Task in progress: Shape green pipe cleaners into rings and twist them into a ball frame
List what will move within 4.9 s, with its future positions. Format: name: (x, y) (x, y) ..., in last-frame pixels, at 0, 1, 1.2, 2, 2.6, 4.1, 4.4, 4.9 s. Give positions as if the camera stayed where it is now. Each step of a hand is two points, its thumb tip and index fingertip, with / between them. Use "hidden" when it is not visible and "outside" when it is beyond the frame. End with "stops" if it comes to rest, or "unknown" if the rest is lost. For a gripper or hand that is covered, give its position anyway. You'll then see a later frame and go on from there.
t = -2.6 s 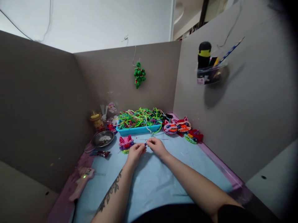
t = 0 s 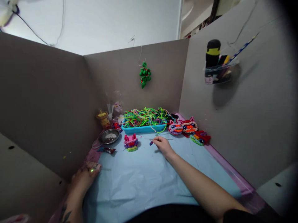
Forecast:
pink hot glue gun: (95, 170) (113, 152) (134, 153) (142, 156) (143, 155) (144, 157) (144, 158) (106, 155)

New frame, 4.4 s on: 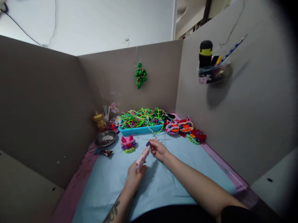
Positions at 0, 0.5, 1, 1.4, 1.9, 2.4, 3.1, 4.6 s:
pink hot glue gun: (142, 160) (103, 158) (82, 175) (78, 181) stops
small purple pipe cleaner piece: (148, 144) (146, 144) (130, 139) hidden hidden hidden hidden hidden
left hand: (145, 166)/(146, 161) (106, 166)/(104, 157) (82, 181)/(75, 178) (97, 168)/(95, 160) (114, 143)/(116, 139) (121, 144)/(122, 139) stops
right hand: (150, 142)/(151, 141) (149, 143)/(150, 142) (130, 136)/(130, 137) (128, 138)/(128, 139) (128, 138)/(128, 139) (128, 137)/(128, 138) (129, 133)/(129, 135) (127, 140)/(129, 141)

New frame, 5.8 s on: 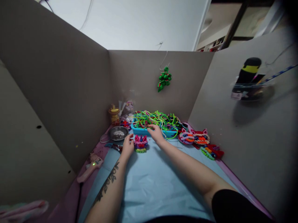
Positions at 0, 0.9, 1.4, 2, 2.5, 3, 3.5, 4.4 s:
pink, purple and green pipe cleaner animal head: (141, 144) (141, 143) (144, 141) (144, 139) (142, 138) (142, 138) (142, 139) (144, 140)
left hand: (132, 141)/(134, 134) (136, 147)/(135, 141) (140, 146)/(139, 139) (139, 141)/(137, 136) (142, 142)/(135, 133) (147, 143)/(131, 133) (146, 143)/(133, 134) (136, 139)/(134, 134)
right hand: (147, 129)/(147, 128) (148, 146)/(145, 141) (150, 142)/(152, 142) (150, 141)/(152, 141) (149, 142)/(150, 142) (149, 145)/(148, 144) (149, 146)/(148, 146) (150, 149)/(147, 143)

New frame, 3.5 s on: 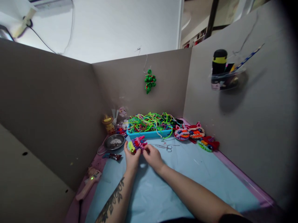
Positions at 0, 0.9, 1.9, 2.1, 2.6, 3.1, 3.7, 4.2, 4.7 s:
pink, purple and green pipe cleaner animal head: (137, 145) (138, 146) (141, 147) (144, 148) (145, 150) (141, 150) (148, 141) (139, 138) (127, 123)
left hand: (140, 148)/(127, 141) (130, 147)/(128, 141) (130, 149)/(131, 140) (132, 148)/(136, 140) (132, 146)/(143, 144) (130, 147)/(139, 142) (138, 139)/(145, 134) (128, 138)/(134, 132) (125, 143)/(123, 143)
right hand: (144, 151)/(143, 151) (144, 154)/(141, 148) (146, 149)/(146, 148) (149, 147)/(148, 144) (150, 144)/(147, 145) (152, 145)/(148, 143) (157, 143)/(155, 131) (141, 137)/(145, 130) (131, 121)/(130, 120)

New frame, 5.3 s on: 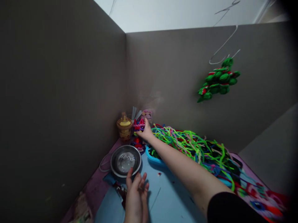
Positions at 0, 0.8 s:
right hand: (136, 132)/(145, 117) (145, 132)/(144, 117)

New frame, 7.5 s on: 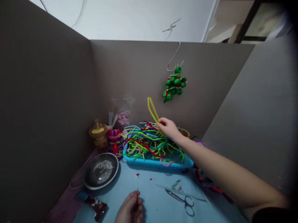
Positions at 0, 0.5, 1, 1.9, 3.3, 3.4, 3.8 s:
yellow pipe cleaner: (153, 111) (148, 111) (148, 127) (162, 123) stops
green pipe cleaner: hidden hidden hidden (179, 157) outside outside outside
right hand: (157, 124)/(158, 126) (161, 119)/(160, 118) (151, 134)/(150, 132) (172, 157)/(167, 153) (193, 217)/(186, 206) (189, 222)/(183, 209) outside

